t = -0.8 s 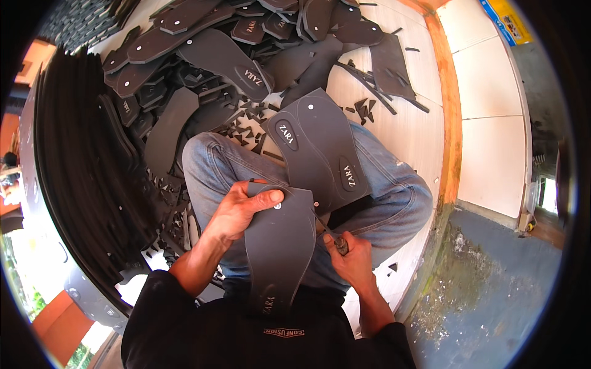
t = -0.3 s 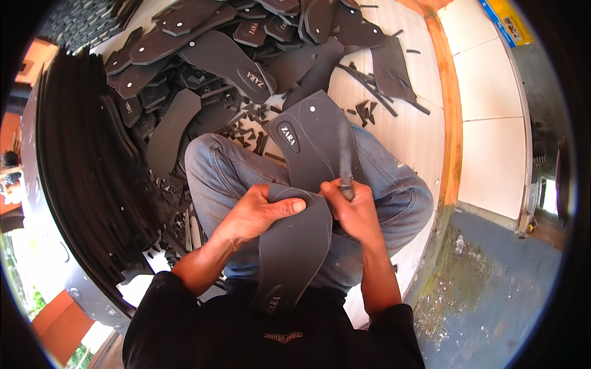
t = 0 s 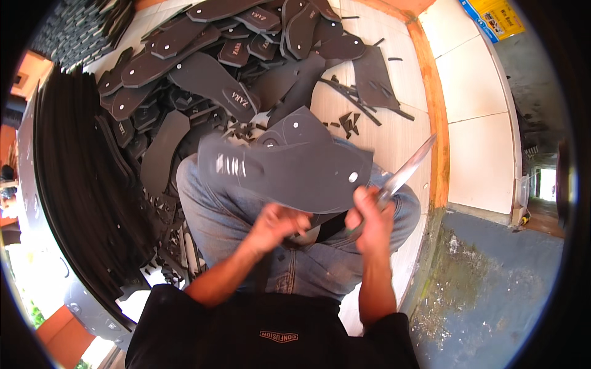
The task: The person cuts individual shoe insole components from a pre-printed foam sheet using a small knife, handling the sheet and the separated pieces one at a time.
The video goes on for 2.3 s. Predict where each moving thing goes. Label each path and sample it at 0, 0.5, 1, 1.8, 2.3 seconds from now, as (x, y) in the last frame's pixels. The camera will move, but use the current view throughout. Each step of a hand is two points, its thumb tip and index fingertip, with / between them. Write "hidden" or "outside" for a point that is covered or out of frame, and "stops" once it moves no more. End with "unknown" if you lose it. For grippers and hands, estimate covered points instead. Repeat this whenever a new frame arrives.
dark gray ZARA foam insole: (286, 175) (280, 199) (261, 207) (286, 30) (295, 26)
small knife: (401, 176) (345, 237) (327, 228) (365, 198) (345, 198)
dark foam sheet printed with two ZARA insoles: (302, 134) (302, 134) (302, 134) (302, 134) (295, 169)
left hand: (301, 213)/(307, 207) (300, 219)/(305, 221) (289, 232)/(289, 230) (245, 102)/(253, 106) (292, 199)/(292, 196)
right hand: (353, 192)/(353, 202) (340, 246)/(349, 262) (327, 239)/(334, 246) (346, 210)/(344, 216) (323, 214)/(323, 212)

